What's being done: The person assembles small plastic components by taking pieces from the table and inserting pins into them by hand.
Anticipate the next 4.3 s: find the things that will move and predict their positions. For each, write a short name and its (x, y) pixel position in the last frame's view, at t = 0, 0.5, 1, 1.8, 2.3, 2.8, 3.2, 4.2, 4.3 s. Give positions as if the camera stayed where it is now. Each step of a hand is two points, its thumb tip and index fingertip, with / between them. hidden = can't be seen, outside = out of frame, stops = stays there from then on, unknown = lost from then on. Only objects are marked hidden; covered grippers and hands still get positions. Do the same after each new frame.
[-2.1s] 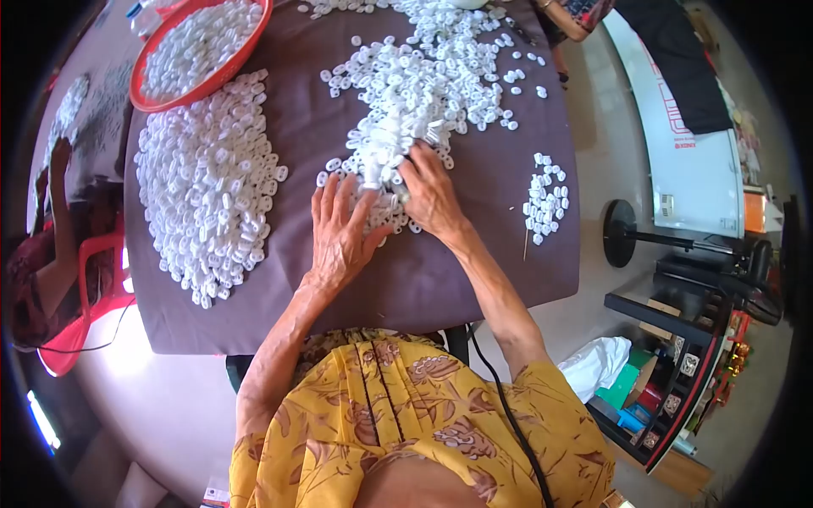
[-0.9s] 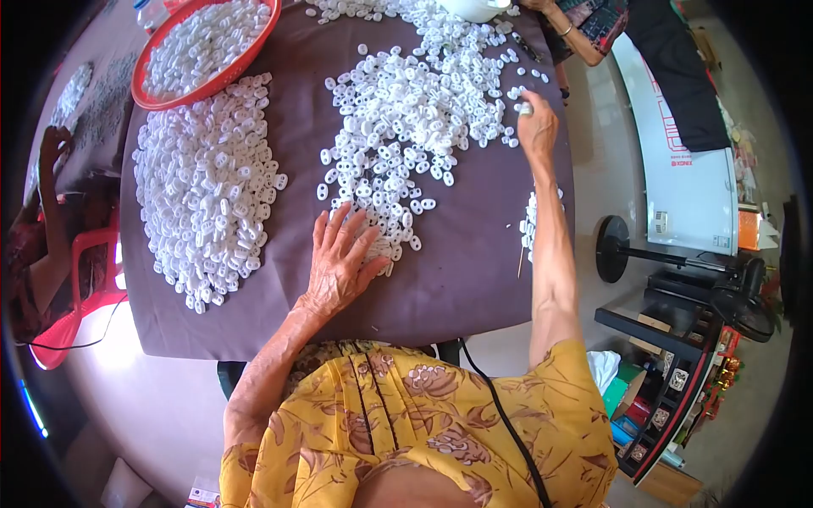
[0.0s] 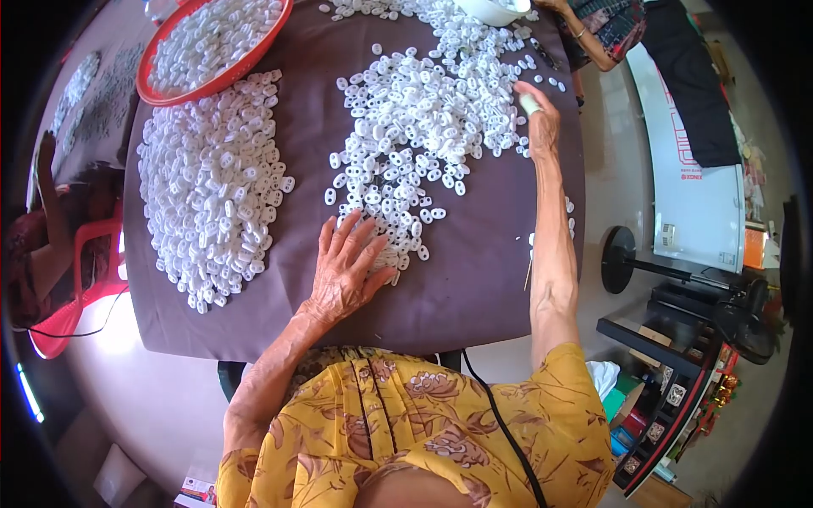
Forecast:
white oval plastic piece: hidden hidden hidden (379, 213) (354, 230) (330, 218) (329, 209) (368, 192) (362, 193)
left hand: (388, 271)/(383, 239) (387, 270)/(382, 240) (387, 269)/(383, 239) (381, 247)/(372, 225) (350, 236)/(352, 232) (318, 218)/(318, 220) (317, 206)/(320, 205) (365, 199)/(370, 185) (360, 201)/(365, 186)
right hand: (521, 102)/(512, 87) (517, 117)/(506, 101) (519, 110)/(513, 101) (393, 205)/(378, 199) (375, 235)/(363, 229) (410, 177)/(394, 172) (405, 185)/(392, 183) (400, 192)/(388, 178) (395, 194)/(382, 179)

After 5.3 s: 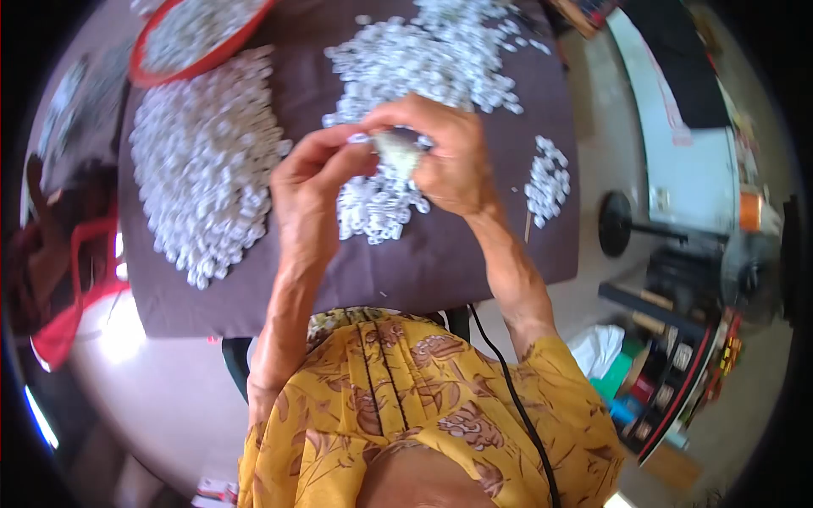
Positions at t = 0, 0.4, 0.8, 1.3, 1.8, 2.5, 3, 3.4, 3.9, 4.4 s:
white oval plastic piece: (361, 138) (363, 143) (366, 139) (362, 133) (361, 137) (362, 140) (372, 155) (365, 137) (369, 132) (352, 116)
small metal pin: hidden hidden hidden (372, 133) (373, 137) (372, 138) (376, 150) (374, 136) (375, 130) (361, 115)
left hand: (361, 146)/(362, 133) (359, 149)/(361, 133) (365, 144)/(368, 135) (364, 141)/(369, 140) (362, 142)/(370, 136) (363, 145)/(365, 140) (357, 145)/(367, 147) (367, 143)/(372, 138) (370, 137)/(376, 137) (355, 120)/(360, 119)
right hand: (387, 136)/(371, 124) (410, 154)/(366, 137) (398, 140)/(373, 125) (397, 138)/(375, 123) (397, 138)/(383, 123) (403, 144)/(379, 128) (390, 142)/(371, 136) (387, 143)/(382, 134) (386, 130)/(379, 120) (439, 153)/(437, 142)

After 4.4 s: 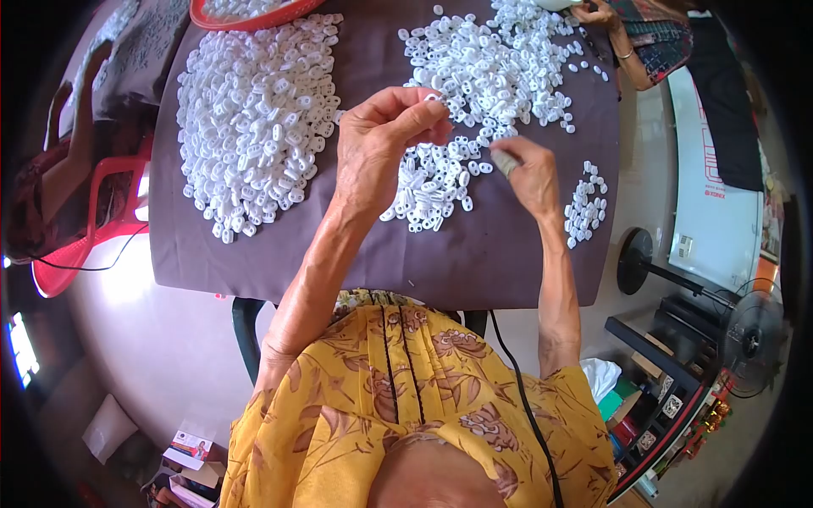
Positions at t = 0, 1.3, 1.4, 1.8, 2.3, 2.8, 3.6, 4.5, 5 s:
white oval plastic piece: (433, 99) (425, 99) (426, 98) (425, 102) (420, 100) (423, 102) (436, 105) (439, 114) (443, 116)
white oval plastic cap: hidden (457, 109) (466, 101) (459, 82) (447, 84) (446, 91) (447, 101) (450, 112) (450, 119)
left hand: (437, 104)/(439, 104) (425, 99)/(434, 103) (426, 101)/(437, 101) (432, 104)/(439, 106) (431, 106)/(439, 105) (430, 106)/(438, 105) (439, 112)/(442, 106) (417, 95)/(434, 112) (434, 111)/(443, 122)
right hand: (495, 155)/(495, 144) (471, 119)/(460, 90) (478, 113)/(466, 83) (474, 95)/(457, 65) (467, 97)/(448, 65) (464, 105)/(448, 77) (468, 113)/(453, 87) (460, 134)/(451, 93) (454, 137)/(450, 104)

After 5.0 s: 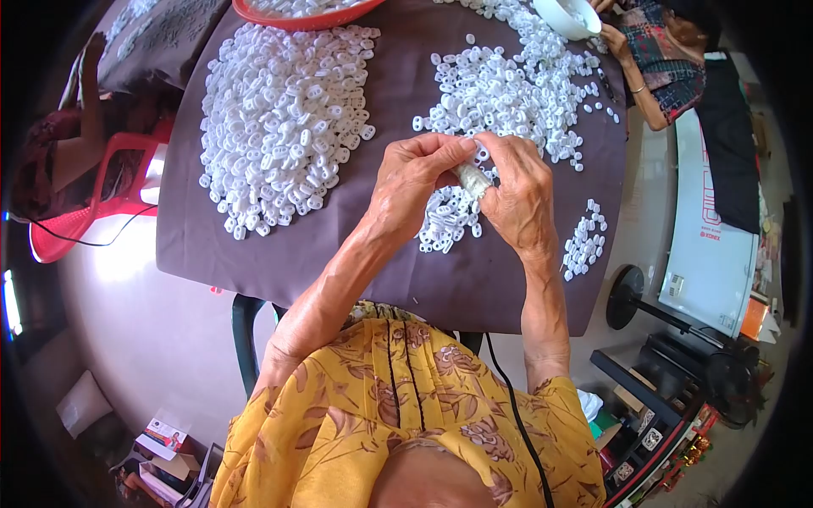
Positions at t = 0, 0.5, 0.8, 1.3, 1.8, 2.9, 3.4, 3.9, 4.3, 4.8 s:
white oval plastic piece: (474, 149) (474, 153) (474, 152) (469, 177) (450, 189) hidden hidden hidden hidden hidden
white oval plastic cap: (480, 152) (477, 157) (477, 156) (472, 181) (453, 191) hidden hidden hidden hidden hidden
white oval plastic piece: hidden hidden hidden hidden hidden (476, 183) (442, 157) (462, 156) (473, 145) (477, 149)
left hand: (467, 143)/(472, 154) (466, 140)/(472, 157) (464, 138)/(470, 154) (462, 168)/(467, 176) (439, 179)/(444, 186) (474, 188)/(473, 184) (446, 162)/(447, 158) (469, 162)/(468, 158) (477, 152)/(481, 145) (480, 158)/(484, 148)
right hand: (480, 169)/(482, 139) (487, 168)/(483, 153) (487, 168)/(482, 152) (481, 184)/(479, 179) (449, 195)/(458, 185) (482, 191)/(479, 185) (490, 164)/(483, 159) (497, 176)/(485, 166) (513, 166)/(502, 147) (512, 165)/(499, 143)

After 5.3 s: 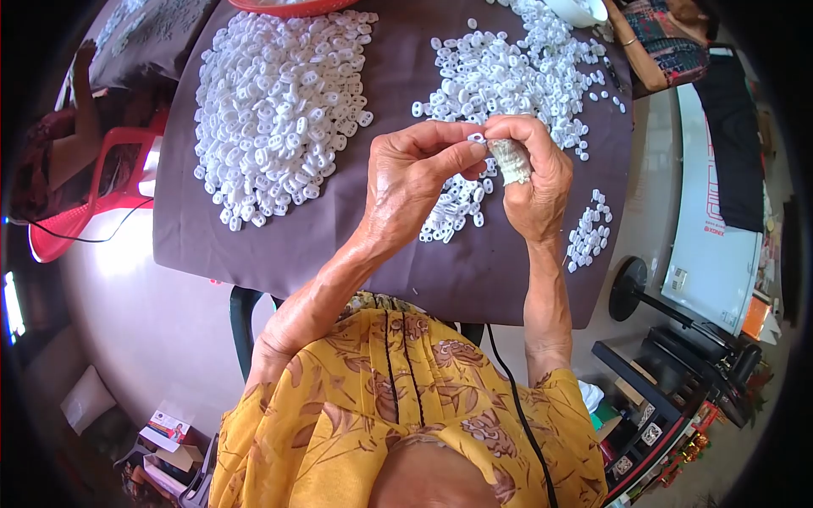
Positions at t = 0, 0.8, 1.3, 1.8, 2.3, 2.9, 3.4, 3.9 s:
white oval plastic piece: (476, 138) (449, 106) (452, 101) (472, 124) (459, 113) (466, 120) stops
small metal pin: (485, 141) (459, 107) (464, 100) (485, 123) (472, 113) hidden hidden hidden
white oval plastic cap: hidden hidden (503, 161) (509, 130) (486, 124) (501, 107) (489, 109) (486, 111)
left hand: (479, 147)/(481, 136) (451, 111)/(456, 108) (456, 102)/(460, 102) (478, 128)/(482, 124) (464, 116)/(468, 112) (476, 122)/(476, 122) stops
right hand: (509, 159)/(496, 133) (534, 159)/(527, 146) (516, 167)/(506, 157) (517, 143)/(515, 127) (500, 144)/(493, 115) (512, 116)/(506, 96) (508, 122)/(496, 97) (505, 122)/(496, 95)

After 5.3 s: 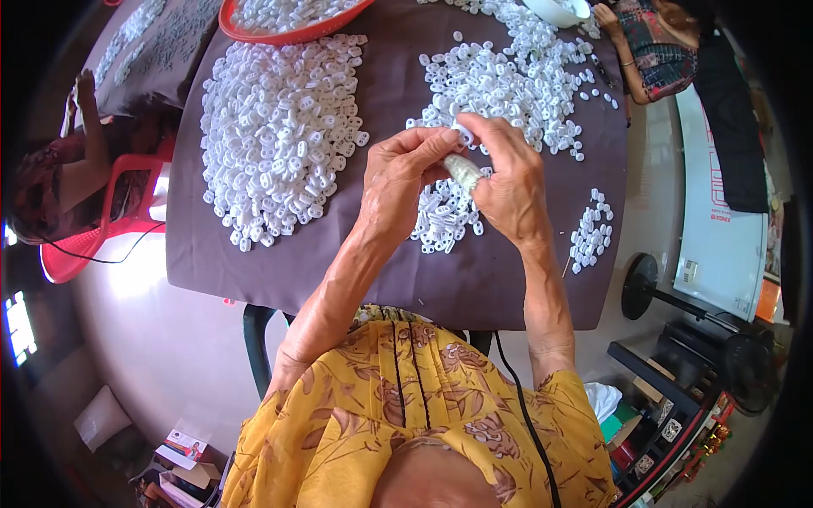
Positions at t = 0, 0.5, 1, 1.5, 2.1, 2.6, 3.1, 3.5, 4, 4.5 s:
white oval plastic piece: (456, 132) (461, 138) hidden hidden hidden hidden (316, 126) hidden hidden hidden
white oval plastic cap: (464, 133) (466, 142) hidden hidden hidden hidden (319, 126) hidden hidden hidden
left hand: (448, 132)/(457, 143) (456, 136)/(463, 150) (454, 138)/(460, 153) (459, 143)/(465, 158) (456, 190)/(459, 197) (457, 197)/(460, 206) (314, 132)/(314, 126) (283, 135)/(281, 125) (447, 193)/(442, 196) (439, 177)/(445, 187)
right hand: (464, 158)/(466, 119) (472, 162)/(466, 131) (472, 162)/(471, 147) (475, 165)/(475, 156) (471, 202)/(473, 199) (469, 207)/(474, 210) (478, 159)/(472, 157) (480, 161)/(472, 154) (465, 193)/(464, 188) (471, 187)/(467, 179)

